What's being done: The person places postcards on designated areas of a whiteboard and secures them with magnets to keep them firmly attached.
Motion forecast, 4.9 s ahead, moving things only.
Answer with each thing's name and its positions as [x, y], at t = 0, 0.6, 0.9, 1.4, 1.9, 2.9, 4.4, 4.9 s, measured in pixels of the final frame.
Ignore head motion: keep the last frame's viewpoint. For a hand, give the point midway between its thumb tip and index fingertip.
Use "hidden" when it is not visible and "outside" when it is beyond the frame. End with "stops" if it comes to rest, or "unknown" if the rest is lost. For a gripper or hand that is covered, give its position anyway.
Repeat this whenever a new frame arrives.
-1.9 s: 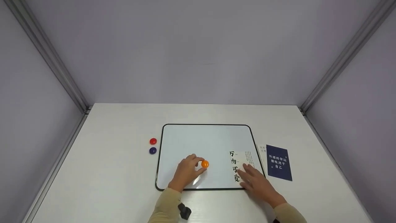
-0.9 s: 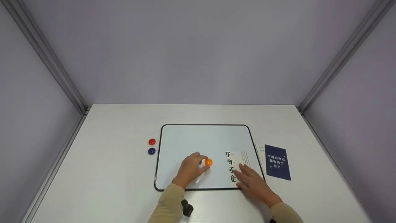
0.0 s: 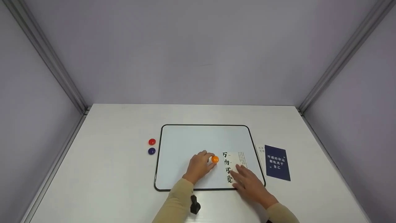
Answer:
orange round magnet: [215, 159] [215, 159] [217, 157] [221, 156] [225, 157] [231, 156] stops
left hand: [215, 158] [216, 157] [217, 155] [221, 154] [225, 154] [230, 154] [230, 154] [227, 157]

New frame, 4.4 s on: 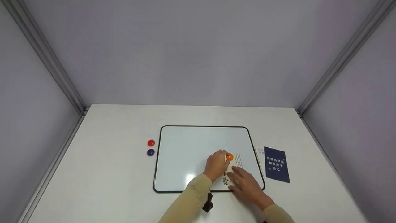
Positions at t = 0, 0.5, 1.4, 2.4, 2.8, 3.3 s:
left hand: [229, 155] [226, 158] [211, 169] [187, 178] [179, 178] [173, 179]
right hand: [228, 177] [228, 177] [229, 179] [233, 175] [234, 174] [240, 171]

